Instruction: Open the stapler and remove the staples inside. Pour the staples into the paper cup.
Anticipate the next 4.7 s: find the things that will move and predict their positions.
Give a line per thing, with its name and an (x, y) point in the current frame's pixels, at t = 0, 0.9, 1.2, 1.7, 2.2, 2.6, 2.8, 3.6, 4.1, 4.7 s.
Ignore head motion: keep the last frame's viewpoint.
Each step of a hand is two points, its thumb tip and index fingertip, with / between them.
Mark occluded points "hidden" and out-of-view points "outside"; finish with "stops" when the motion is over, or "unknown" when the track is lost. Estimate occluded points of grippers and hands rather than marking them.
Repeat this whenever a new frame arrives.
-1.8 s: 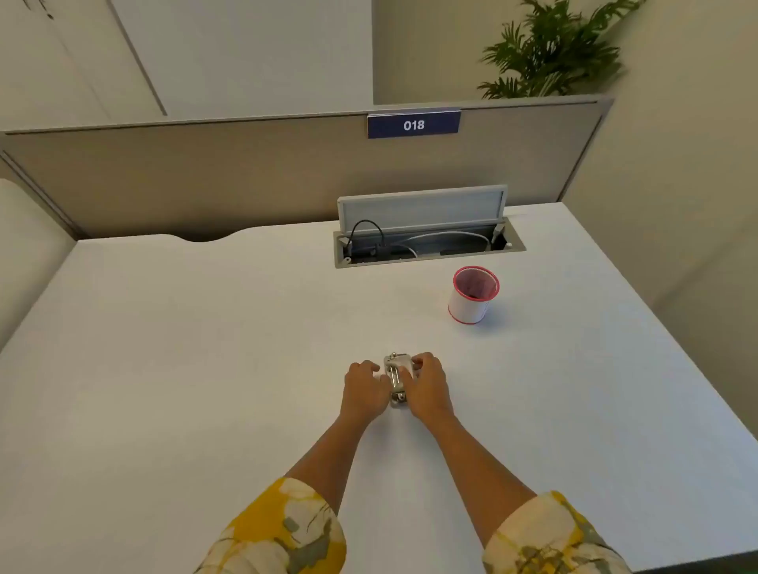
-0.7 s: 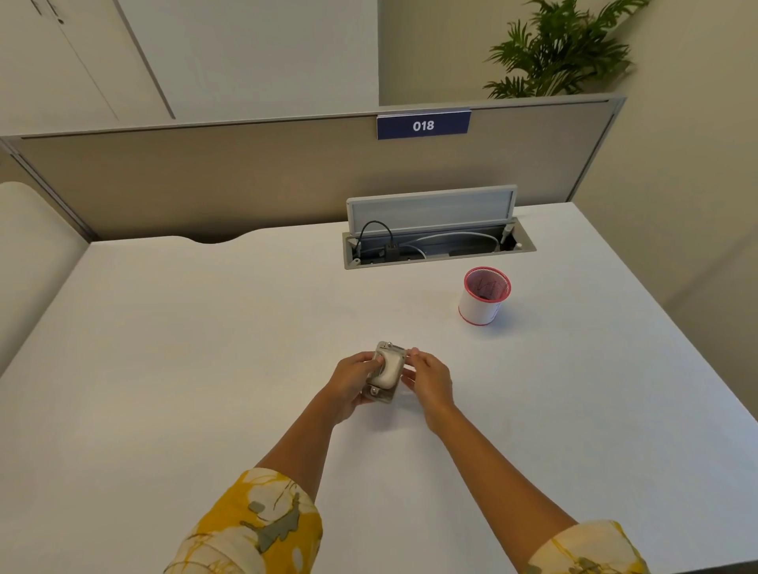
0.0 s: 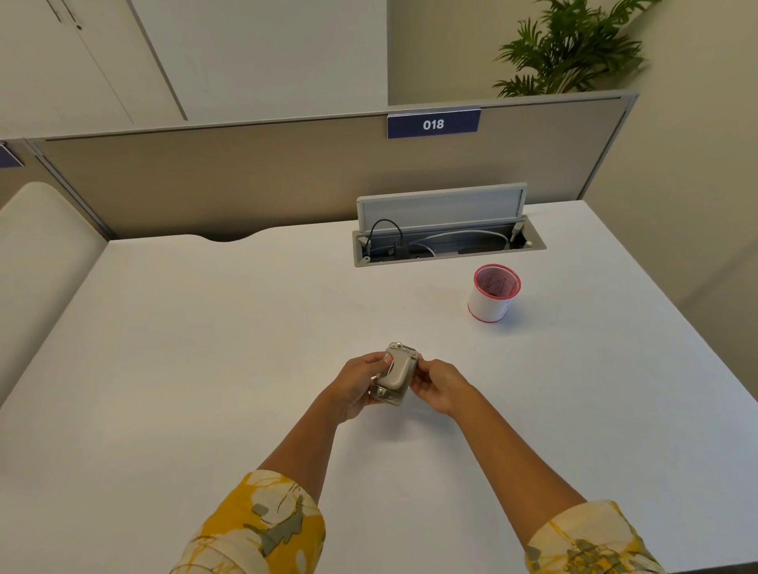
grey metal stapler (hole punch): (396, 373) (389, 360) (387, 358) (385, 355) (387, 349) (384, 346) (387, 346) (406, 347) (420, 337) (446, 349)
left hand: (391, 360)/(399, 361) (371, 346)/(389, 349) (369, 346)/(385, 348) (368, 347)/(385, 349) (377, 350)/(392, 350) (374, 352)/(386, 355) (370, 354)/(385, 354) (372, 356)/(389, 357) (375, 352)/(390, 356) (367, 354)/(381, 357)
right hand: (416, 364)/(409, 362) (391, 348)/(392, 349) (392, 346)/(396, 356) (390, 342)/(392, 350) (392, 334)/(393, 337) (388, 335)/(388, 329) (392, 333)/(393, 332) (419, 336)/(411, 330) (432, 317)/(407, 322) (447, 340)/(446, 347)

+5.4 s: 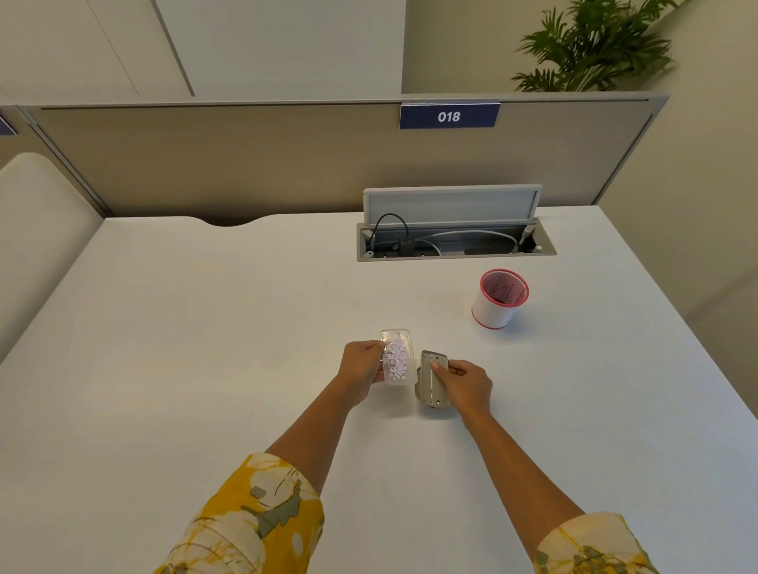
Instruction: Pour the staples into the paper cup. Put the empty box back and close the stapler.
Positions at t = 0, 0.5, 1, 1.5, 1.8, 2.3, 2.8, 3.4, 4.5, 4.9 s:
clear plastic tray: (397, 356) (431, 338) (494, 302) (523, 279) (511, 281) (507, 288) (509, 286) (522, 274) (385, 349) (369, 361)
small white bits (staples): (394, 359) (430, 338) (494, 300) (521, 281) (509, 287) (505, 298) (505, 298) (505, 298) hidden hidden
left hand: (382, 350)/(396, 353) (419, 327)/(429, 332) (469, 291)/(477, 295) (492, 318)/(491, 284) (493, 318)/(490, 286) (495, 319)/(489, 285) (497, 318)/(491, 284) (488, 316)/(483, 285) (386, 341)/(392, 343) (370, 357)/(376, 355)
right hand: (436, 362)/(445, 365) (457, 321)/(446, 322) (518, 286)/(514, 285) (552, 271)/(554, 269) (529, 273)/(532, 266) (521, 294)/(525, 281) (524, 294)/(530, 281) (551, 282)/(556, 280) (422, 349)/(426, 347) (426, 368)/(443, 354)

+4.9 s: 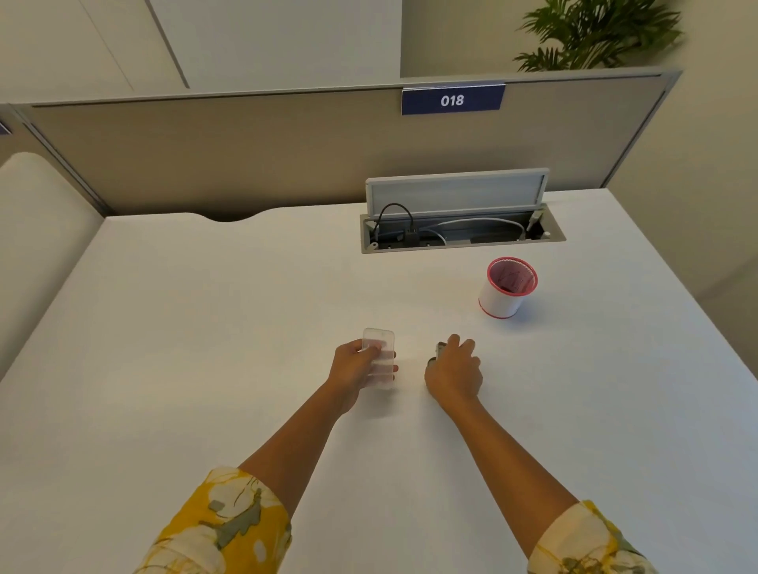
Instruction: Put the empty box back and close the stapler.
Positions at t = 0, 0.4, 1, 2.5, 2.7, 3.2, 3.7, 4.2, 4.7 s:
grey metal stapler (hole punch): (438, 360) (433, 381) (395, 349) (390, 372) (392, 372) (390, 365) (394, 372) (399, 380) (397, 384)
clear plastic tray: (378, 355) (374, 365) (394, 391) hidden hidden hidden hidden hidden hidden
left hand: (378, 351)/(384, 349) (371, 350)/(379, 351) (381, 353)/(403, 357) (381, 350)/(394, 349) (381, 349)/(396, 350) (379, 356)/(391, 356) (380, 355)/(393, 354) (384, 350)/(398, 356) (390, 356)/(400, 360)
right hand: (436, 360)/(452, 346) (439, 367)/(437, 360) (404, 331)/(403, 316) (395, 357)/(388, 341) (401, 356)/(392, 342) (405, 345)/(392, 334) (406, 351)/(395, 340) (408, 359)/(400, 342) (408, 366)/(404, 352)

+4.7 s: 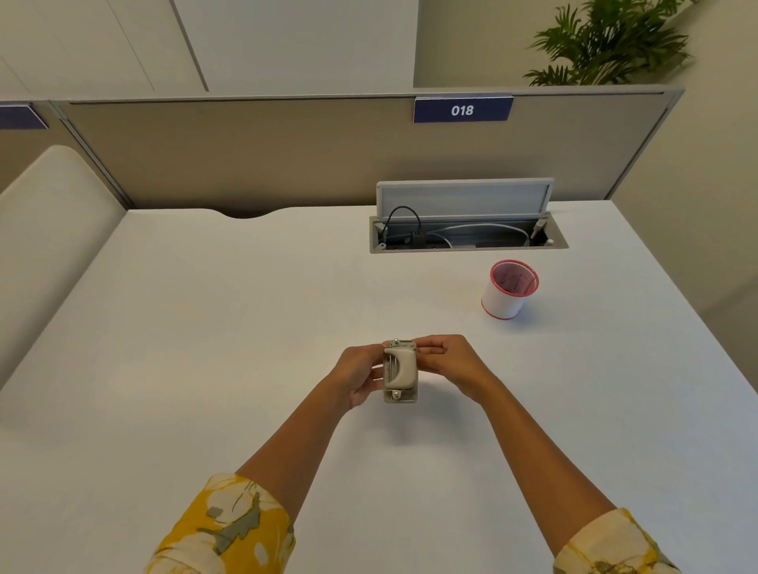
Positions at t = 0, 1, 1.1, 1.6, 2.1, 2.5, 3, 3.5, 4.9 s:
grey metal stapler (hole punch): (400, 370) (395, 366) (394, 364) (399, 353) (403, 348) (412, 338) (408, 339) (397, 353) (414, 365)
left hand: (394, 346)/(404, 351) (385, 348)/(389, 337) (383, 347)/(385, 330) (394, 360)/(394, 333) (396, 354)/(391, 332) (399, 361)/(405, 341) (395, 364)/(400, 344) (386, 356)/(390, 338) (402, 340)/(413, 343)
right hand: (411, 357)/(408, 344) (407, 365)/(399, 357) (405, 372)/(399, 363) (409, 367)/(406, 357) (414, 365)/(412, 351) (420, 362)/(418, 345) (413, 360)/(413, 343) (406, 369)/(403, 356) (423, 339)/(419, 336)

